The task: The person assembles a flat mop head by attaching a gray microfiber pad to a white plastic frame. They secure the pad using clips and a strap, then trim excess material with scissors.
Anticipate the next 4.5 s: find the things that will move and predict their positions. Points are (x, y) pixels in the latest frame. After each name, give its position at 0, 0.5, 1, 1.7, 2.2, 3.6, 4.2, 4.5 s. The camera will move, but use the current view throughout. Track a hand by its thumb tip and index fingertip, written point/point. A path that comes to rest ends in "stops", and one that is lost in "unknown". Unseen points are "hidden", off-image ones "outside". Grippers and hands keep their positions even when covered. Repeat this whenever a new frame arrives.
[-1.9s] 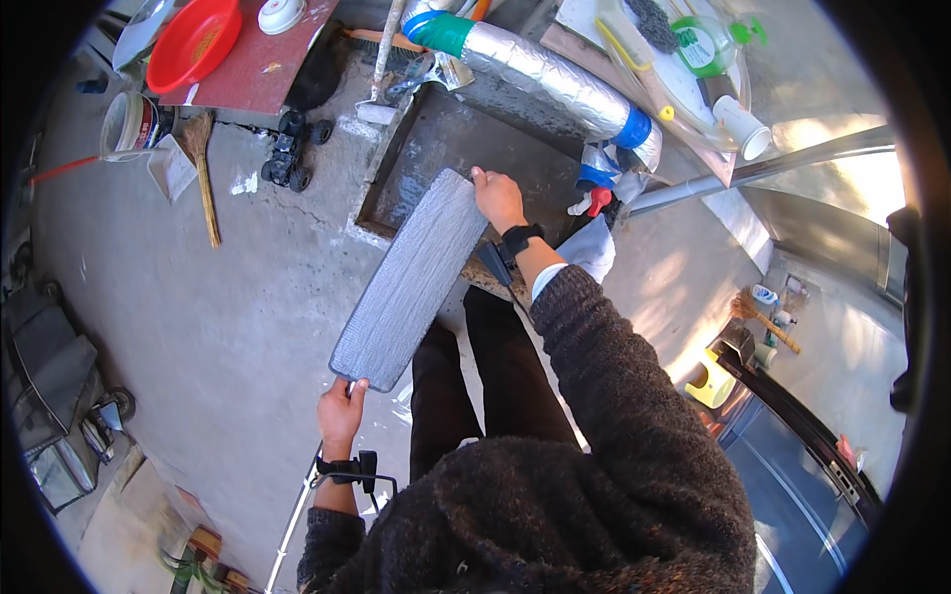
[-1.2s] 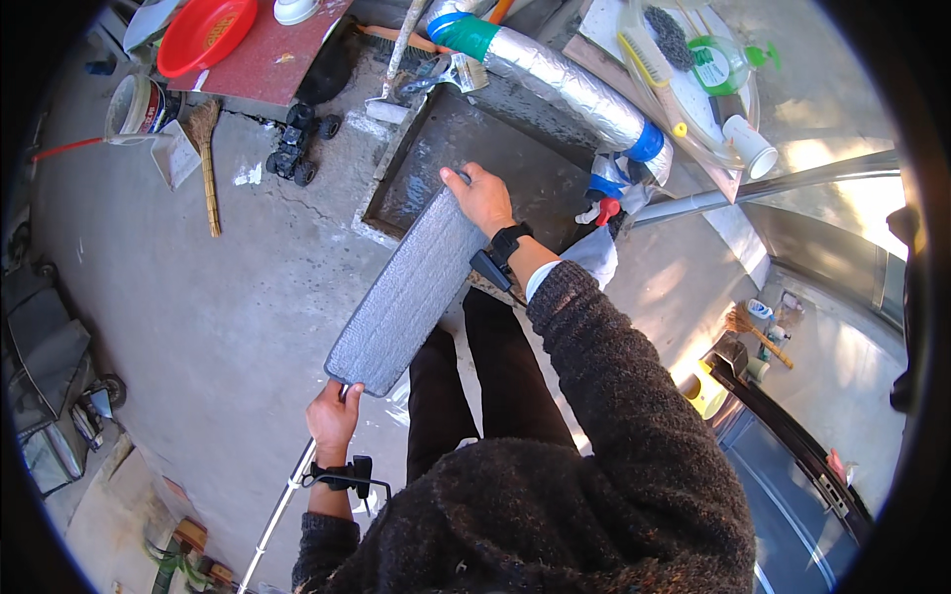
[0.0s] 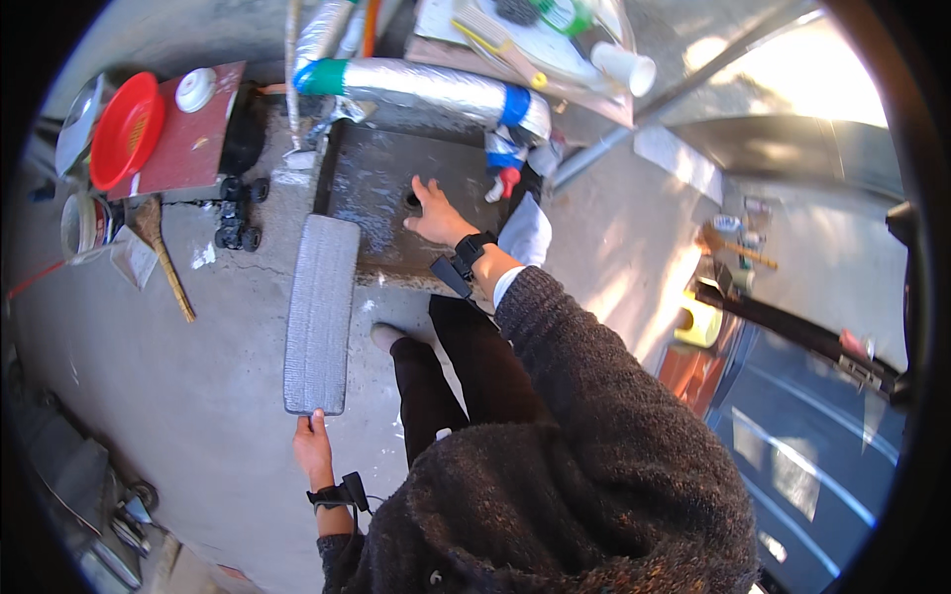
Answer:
flat mop with gray pad and metal handle: (319, 313) (321, 312) (345, 307) (327, 283) (333, 329) (651, 498) (673, 517) (680, 519)
white cloth: (526, 233) (518, 246) (521, 260) (522, 255) (525, 280) (537, 256) stops
left hand: (318, 413)/(313, 420) (317, 413)/(321, 427) (325, 404)/(324, 410) (312, 365)/(306, 381) (284, 380)/(265, 377) (606, 453)/(619, 413) (641, 468)/(644, 448) (657, 456)/(663, 443)
right hand: (404, 224)/(416, 179) (513, 261)/(553, 249) (546, 262)/(549, 263) (540, 268)/(567, 250) (519, 310)/(530, 280) (752, 566)/(747, 562) outside outside

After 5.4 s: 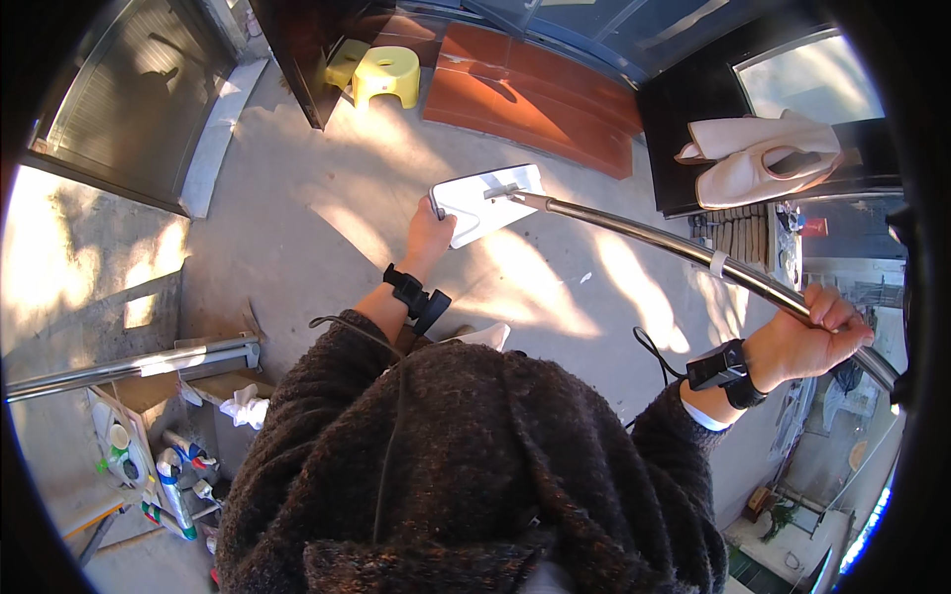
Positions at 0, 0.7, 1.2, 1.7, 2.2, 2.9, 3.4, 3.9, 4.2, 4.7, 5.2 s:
flat mop with gray pad and metal handle: (486, 200) (498, 204) (469, 230) (450, 252) (445, 257) (428, 254) (412, 261) (407, 258) (407, 255) (418, 245) (414, 243)
left hand: (453, 217)/(436, 200) (456, 214)/(441, 193) (439, 228)/(428, 220) (416, 256)/(408, 254) (407, 269)/(404, 269) (391, 270)/(381, 267) (388, 262)/(379, 258) (402, 243)/(398, 238) (406, 240)/(402, 234) (409, 242)/(406, 235) (403, 233)/(400, 229)
right hand: (870, 337)/(837, 334) (858, 358)/(831, 353) (750, 346)/(733, 343) (654, 348)/(637, 351) (620, 338)/(602, 345) (592, 343)/(577, 345) (567, 375)/(559, 374) (530, 388)/(527, 388) (517, 380)/(519, 377) (417, 238)/(419, 219) (409, 232)/(410, 226)

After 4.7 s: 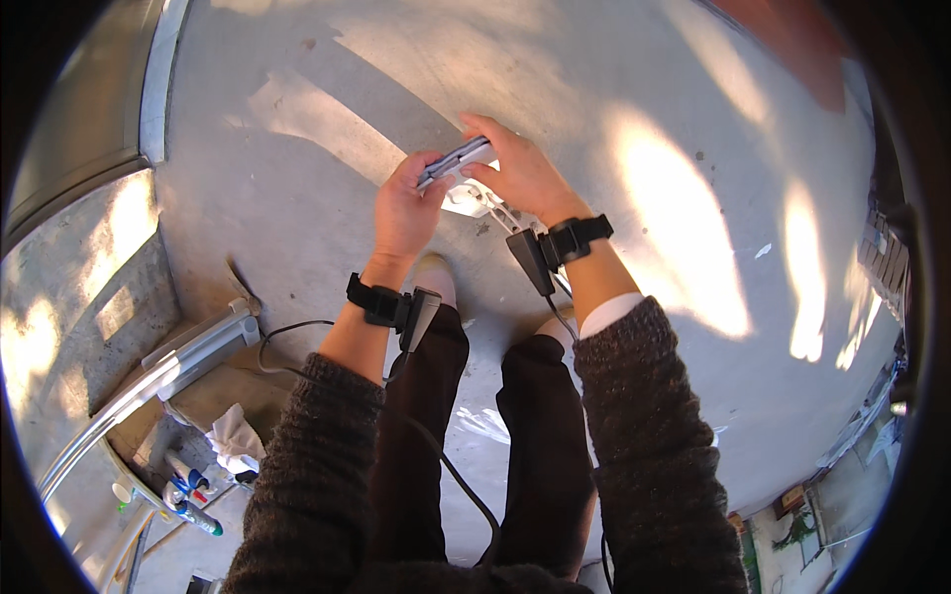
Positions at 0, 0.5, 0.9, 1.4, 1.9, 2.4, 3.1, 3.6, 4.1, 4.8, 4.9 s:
flat mop with gray pad and metal handle: (468, 187) (459, 180) (457, 176) (462, 165) (468, 159) (471, 149) (469, 146) (472, 150) stops
left hand: (446, 179)/(439, 161) (430, 157)/(422, 146) (427, 152)/(417, 142) (449, 141)/(425, 120) (454, 120)/(427, 97) (454, 107)/(431, 90) (453, 101)/(431, 87) (454, 98)/(440, 84) (460, 99)/(443, 88) (447, 95)/(446, 85) (447, 94)/(447, 87)
right hand: (467, 169)/(470, 121) (446, 154)/(448, 137) (444, 148)/(445, 133) (448, 125)/(455, 118) (451, 108)/(455, 104) (451, 95)/(458, 97) (457, 95)/(456, 89) (460, 99)/(455, 88) (466, 99)/(466, 90) (460, 92)/(465, 88) (460, 92)/(465, 88)

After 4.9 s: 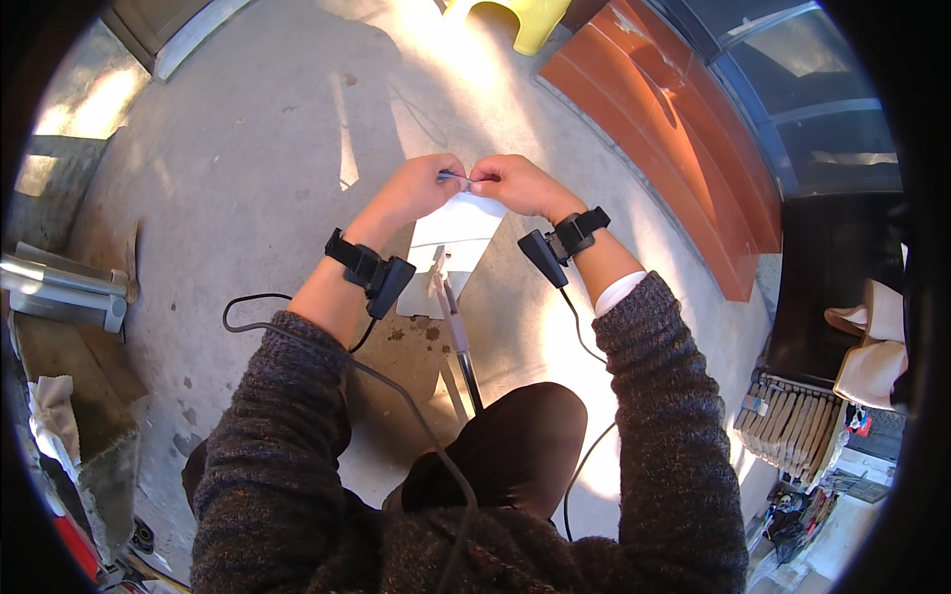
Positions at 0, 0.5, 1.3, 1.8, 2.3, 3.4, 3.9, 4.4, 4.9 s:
left hand: (460, 184)/(460, 179) (458, 182)/(457, 179) (465, 179)/(464, 165) (458, 182)/(459, 168) (452, 189)/(463, 174) (451, 188)/(457, 171) (454, 191)/(452, 175) (449, 202)/(447, 187) (447, 221)/(449, 212)
right hand: (471, 188)/(474, 189) (467, 184)/(469, 189) (475, 187)/(477, 174) (469, 188)/(477, 176) (471, 191)/(476, 182) (483, 195)/(487, 180) (476, 192)/(481, 179) (476, 203)/(478, 194) (445, 250)/(489, 212)

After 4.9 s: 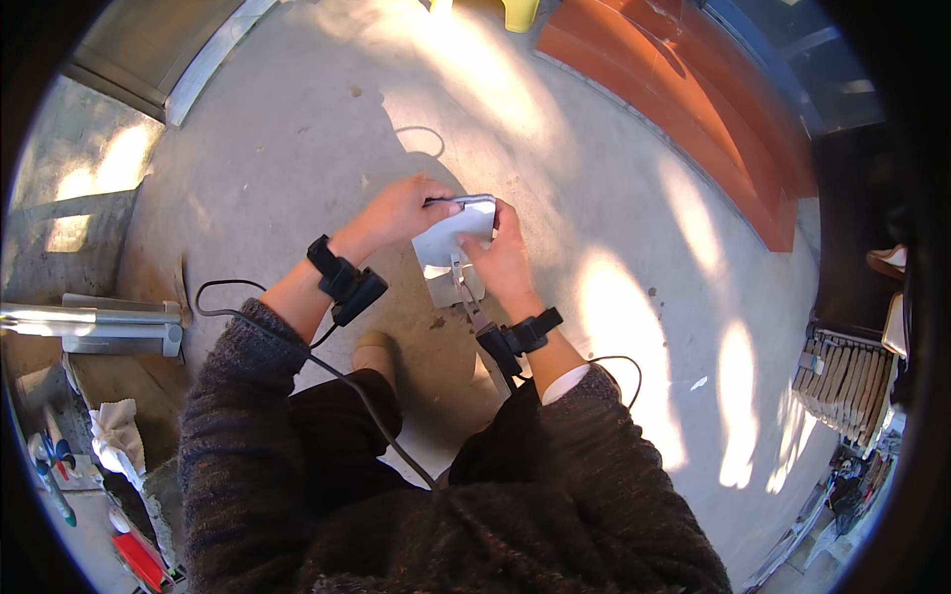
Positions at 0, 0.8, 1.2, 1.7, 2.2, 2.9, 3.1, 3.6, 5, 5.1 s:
flat mop with gray pad and metal handle: (453, 252) (447, 238) (446, 233) (454, 225) (466, 232) (473, 230) (472, 229) (470, 228) (467, 236) (465, 236)
left hand: (453, 209)/(455, 201) (443, 173)/(442, 182) (441, 162)/(439, 172) (438, 158)/(437, 168) (421, 150)/(424, 160) (437, 183)/(437, 175) (436, 184)/(434, 176) (433, 181)/(430, 174) (426, 197)/(414, 178) (425, 196)/(416, 182)
right hand: (460, 237)/(496, 194) (421, 242)/(498, 180) (418, 233)/(495, 174) (409, 230)/(490, 178) (416, 231)/(481, 165) (419, 232)/(486, 169) unknown

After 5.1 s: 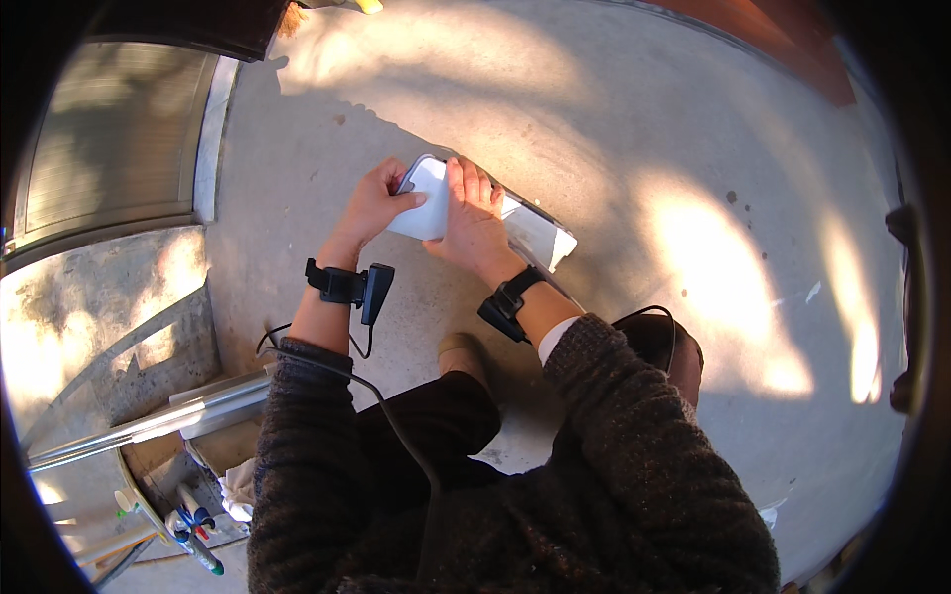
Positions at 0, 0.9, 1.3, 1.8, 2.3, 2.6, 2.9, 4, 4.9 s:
flat mop with gray pad and metal handle: (483, 217) (484, 219) (486, 223) (469, 226) (471, 213) (490, 196) (498, 193) (512, 211) (525, 239)
left hand: (420, 197)/(406, 187) (411, 203)/(404, 191) (407, 200)/(407, 191) (387, 191)/(392, 184) (344, 187)/(356, 184) (359, 174)/(373, 168) (377, 166)/(390, 158) (400, 213)/(409, 211) (526, 231)/(522, 210)
right hand: (432, 239)/(455, 161) (432, 249)/(452, 161) (435, 245)/(449, 167) (466, 217)/(494, 167) (574, 224)/(559, 222) (596, 232)/(591, 209) (601, 236)/(594, 210) (564, 218)/(569, 200) (548, 241)/(544, 216)

